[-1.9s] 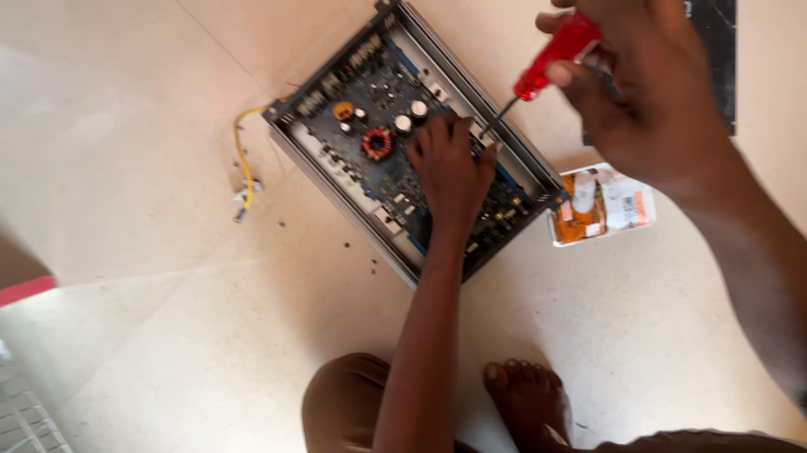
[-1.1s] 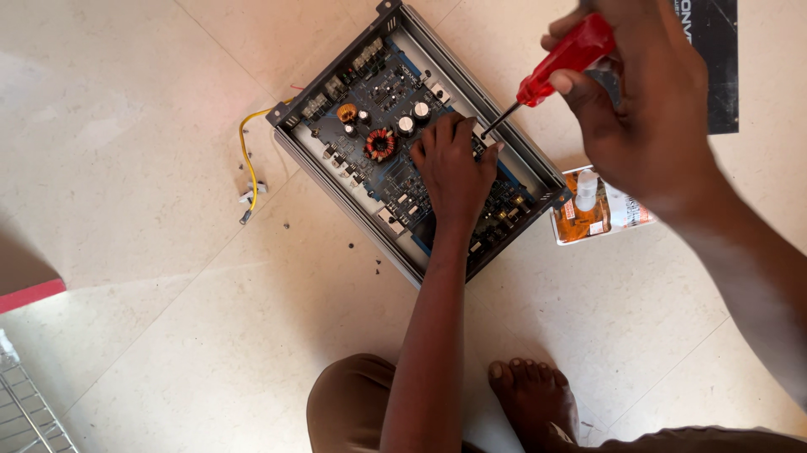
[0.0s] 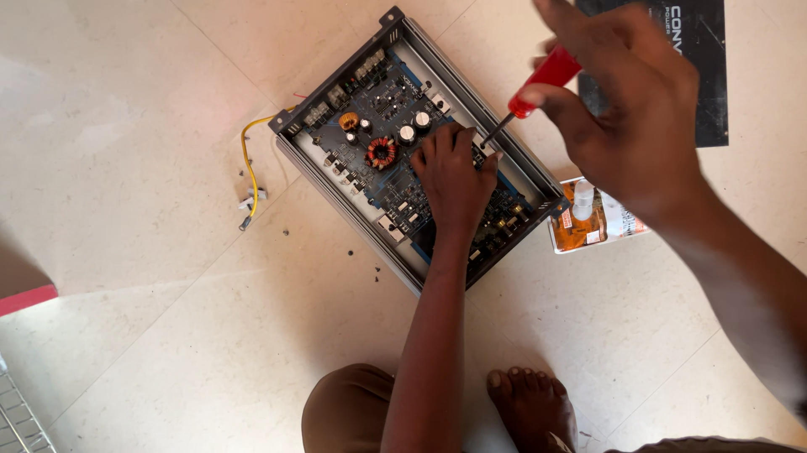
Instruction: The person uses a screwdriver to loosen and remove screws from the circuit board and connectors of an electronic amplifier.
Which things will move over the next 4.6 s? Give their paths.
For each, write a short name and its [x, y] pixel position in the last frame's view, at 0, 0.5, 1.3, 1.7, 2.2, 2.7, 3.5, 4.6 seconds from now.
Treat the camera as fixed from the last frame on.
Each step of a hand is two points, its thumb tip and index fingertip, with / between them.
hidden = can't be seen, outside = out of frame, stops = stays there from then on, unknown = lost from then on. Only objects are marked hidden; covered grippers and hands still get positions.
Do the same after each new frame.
red-handled screwdriver: [528, 97] [522, 101] [516, 102] [511, 96] [518, 96] [526, 98] [533, 98] [517, 108]
right hand: [514, 96]/[544, 5] [512, 104]/[534, 9] [504, 109]/[533, 13] [509, 105]/[542, 19] [509, 112]/[529, 31] [506, 115]/[529, 29] [522, 110]/[563, 14] [524, 121]/[511, 59]

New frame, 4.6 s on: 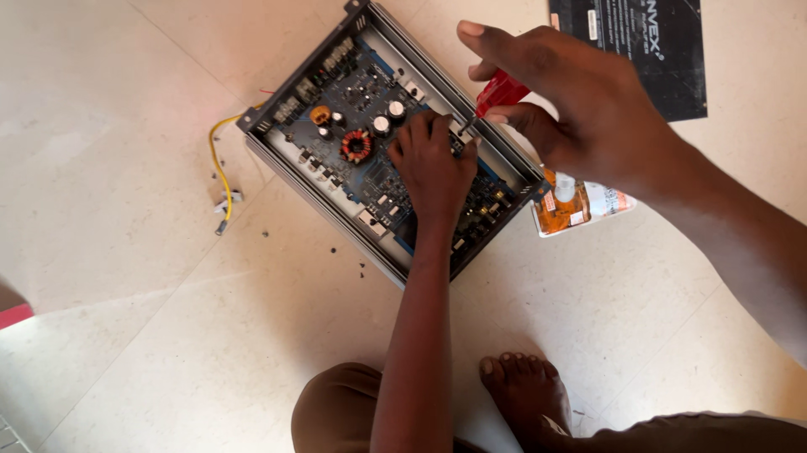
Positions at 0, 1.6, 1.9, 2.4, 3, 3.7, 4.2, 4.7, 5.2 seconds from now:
red-handled screwdriver: [494, 96] [474, 118] [474, 115] [476, 109] [478, 103] [498, 106] [503, 99] [509, 92] [534, 119]
right hand: [503, 109]/[484, 43] [478, 117]/[492, 112] [490, 114]/[494, 113] unknown

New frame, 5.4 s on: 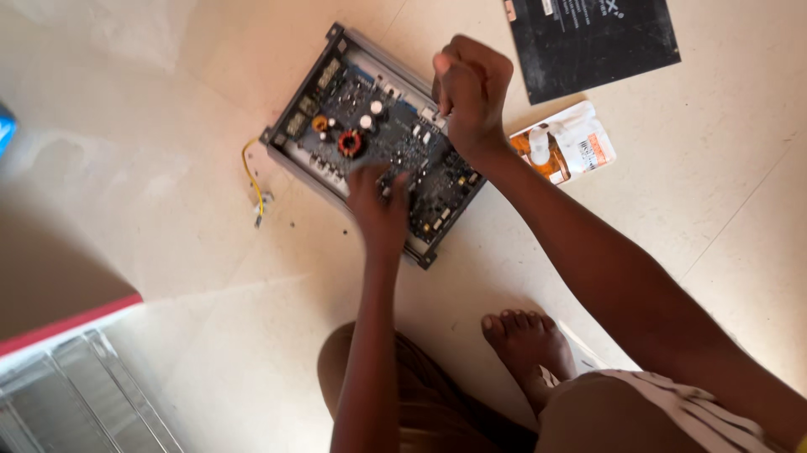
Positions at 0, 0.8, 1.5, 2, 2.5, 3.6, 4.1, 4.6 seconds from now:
red-handled screwdriver: [450, 130] [452, 256] [596, 284] [723, 216] hidden [706, 195] [710, 187] [713, 180]
small metal clamp plate: [258, 208] [263, 217] [349, 232] [446, 248] [477, 233] [474, 243] stops
left hand: [401, 178]/[386, 171] [272, 226]/[264, 224] [264, 211]/[269, 220] [448, 249]/[450, 222] [497, 241]/[492, 211] [498, 253]/[494, 215] stops
right hand: [449, 65]/[462, 103] [498, 288]/[511, 289] [724, 279]/[705, 296] [798, 215]/outside unknown

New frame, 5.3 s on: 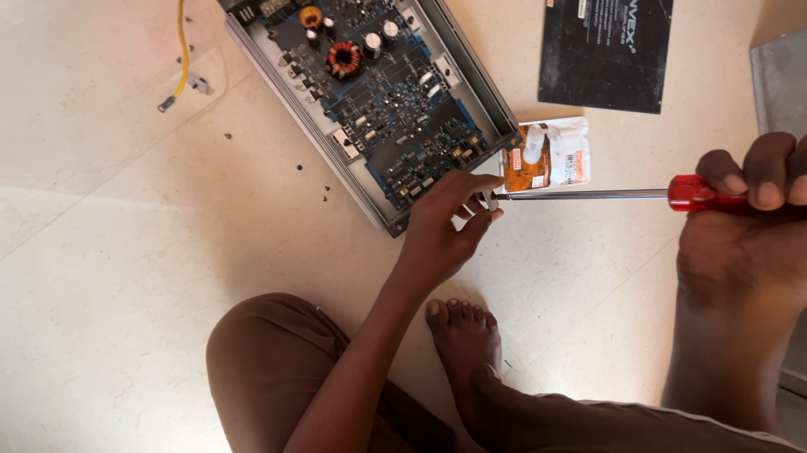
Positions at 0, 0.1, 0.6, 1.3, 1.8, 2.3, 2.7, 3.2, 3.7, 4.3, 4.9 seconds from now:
red-handled screwdriver: [685, 193] [676, 191] [556, 105] [330, 4] [333, 12] [323, 10] [270, 9] outside outside outside outside
small metal clamp plate: [489, 199] [487, 198] [401, 158] [305, 85] [310, 84] [310, 87] hidden hidden hidden hidden hidden
left hand: [499, 213]/[499, 179] [493, 211]/[483, 168] [407, 173]/[390, 146] [317, 98]/[298, 77] [308, 104]/[300, 79] [313, 104]/[295, 73] [313, 103]/[291, 73] [308, 102]/[294, 68] [307, 100]/[296, 66] stops
right hand: [795, 173]/[792, 200] [789, 165]/[787, 190] [669, 35]/[674, 51] outside outside outside [282, 2]/outside outside [248, 25]/outside [245, 13]/outside [228, 18]/outside

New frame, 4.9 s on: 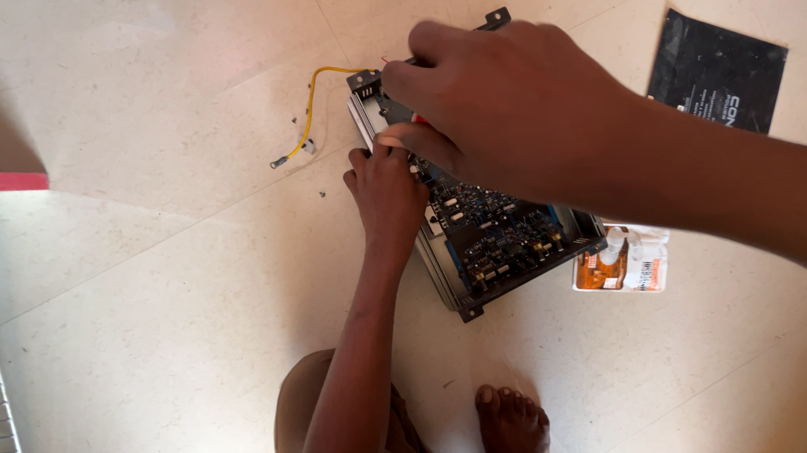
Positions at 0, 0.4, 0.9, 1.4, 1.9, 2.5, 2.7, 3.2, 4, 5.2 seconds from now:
red-handled screwdriver: [419, 120] [427, 132] [431, 119] [419, 157] [419, 136] [423, 150] [424, 155] hidden hidden [435, 120]
right hand: [413, 144]/[417, 91] [432, 146]/[418, 81] [433, 147]/[434, 82] [454, 168]/[421, 120] [429, 158]/[431, 92] [471, 169]/[421, 117] [456, 178]/[422, 112] [429, 154]/[402, 104] [420, 149]/[419, 101] [414, 153]/[416, 56]

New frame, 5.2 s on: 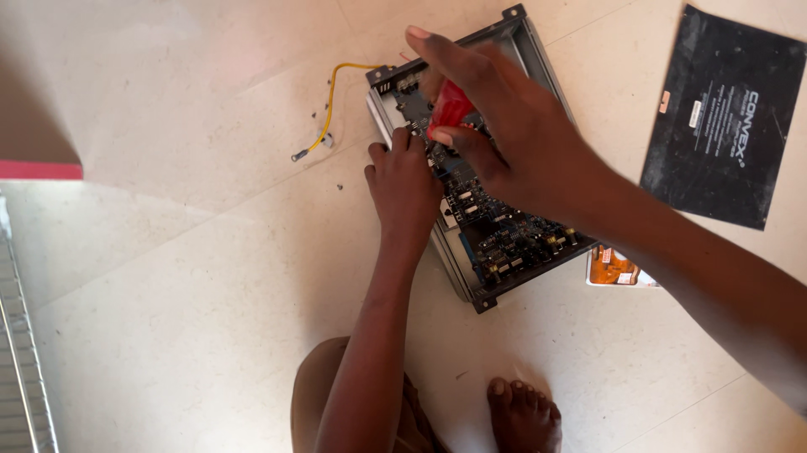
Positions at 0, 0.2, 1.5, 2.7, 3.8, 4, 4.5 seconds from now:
red-handled screwdriver: [446, 113] [445, 115] [453, 115] [444, 135] [445, 120] [424, 114] [444, 118]
open amplifier with circuit board: [489, 160] [489, 160] [489, 160] [489, 160] [472, 154] [478, 131] [493, 135]
left hand: [422, 182]/[418, 149] [422, 181]/[421, 155] [423, 181]/[421, 153] [421, 184]/[419, 154] [440, 174]/[415, 147] [442, 170]/[425, 151] [449, 177]/[436, 158]
right hand: [427, 146]/[428, 53] [424, 143]/[415, 50] [428, 134]/[422, 44] [452, 140]/[394, 95] [430, 159]/[474, 135] [389, 129]/[443, 131] [419, 139]/[468, 127]

